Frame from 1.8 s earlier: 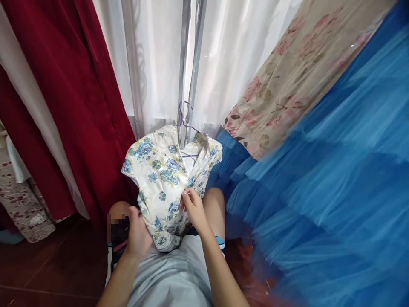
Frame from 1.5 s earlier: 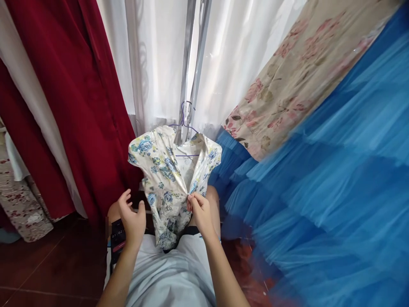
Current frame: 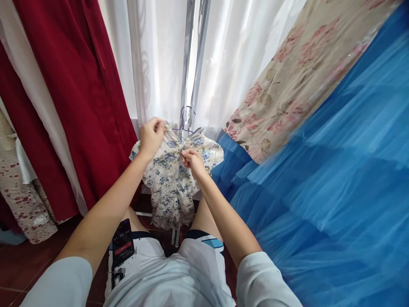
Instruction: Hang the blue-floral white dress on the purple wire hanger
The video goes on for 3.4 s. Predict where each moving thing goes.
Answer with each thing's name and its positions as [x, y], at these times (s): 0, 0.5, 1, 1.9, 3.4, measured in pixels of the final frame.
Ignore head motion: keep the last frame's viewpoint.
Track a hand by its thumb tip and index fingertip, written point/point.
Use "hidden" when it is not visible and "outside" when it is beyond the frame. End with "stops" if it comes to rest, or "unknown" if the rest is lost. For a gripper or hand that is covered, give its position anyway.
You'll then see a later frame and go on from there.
blue-floral white dress: [174, 177] [191, 181] [183, 205] [207, 180] [177, 181]
left hand: [163, 123]/[165, 126] [165, 169]/[161, 174] [194, 172]/[197, 166] [195, 197]/[196, 192] [151, 135]/[149, 139]
right hand: [183, 154]/[184, 157] [195, 179]/[194, 182] [188, 183]/[185, 182] [214, 151]/[217, 153] [219, 148]/[212, 156]

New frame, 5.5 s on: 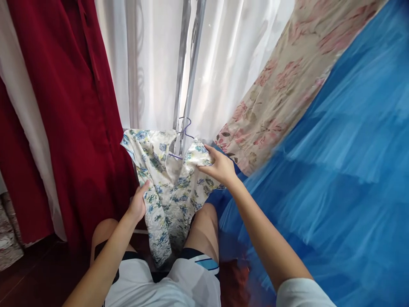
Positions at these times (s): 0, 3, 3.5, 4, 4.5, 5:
blue-floral white dress: [169, 189] [177, 185] [175, 187] [179, 185] [176, 190] [176, 191]
right hand: [202, 166]/[207, 145] [181, 203]/[181, 206] [180, 208]/[179, 211] [186, 218]/[185, 225] [182, 219]/[181, 227] [185, 152]/[183, 157]

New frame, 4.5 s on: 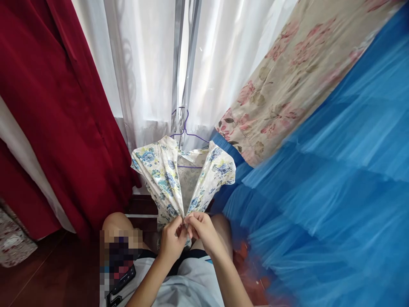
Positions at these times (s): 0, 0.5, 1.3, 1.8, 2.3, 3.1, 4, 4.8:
blue-floral white dress: [179, 186] [179, 188] [181, 185] [190, 181] [204, 196] [193, 230] [194, 210] [177, 182]
left hand: [184, 228]/[182, 234] [186, 229]/[184, 233] [182, 142]/[181, 145] [144, 160]/[142, 168] [193, 182]/[194, 188] [178, 237]/[170, 243] unknown
right hand: [187, 217]/[186, 225] [187, 148]/[185, 153] [187, 161]/[189, 166] [202, 185]/[202, 190] [211, 207]/[212, 210] [210, 243]/[197, 229] [232, 187]/[220, 184] [213, 163]/[213, 153]

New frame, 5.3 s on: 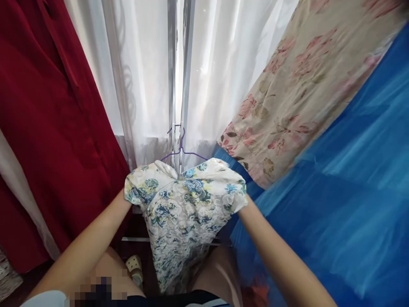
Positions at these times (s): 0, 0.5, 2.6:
blue-floral white dress: [182, 213] [177, 215] [162, 215]
left hand: [148, 164]/[155, 177] [126, 176]/[140, 172] unknown

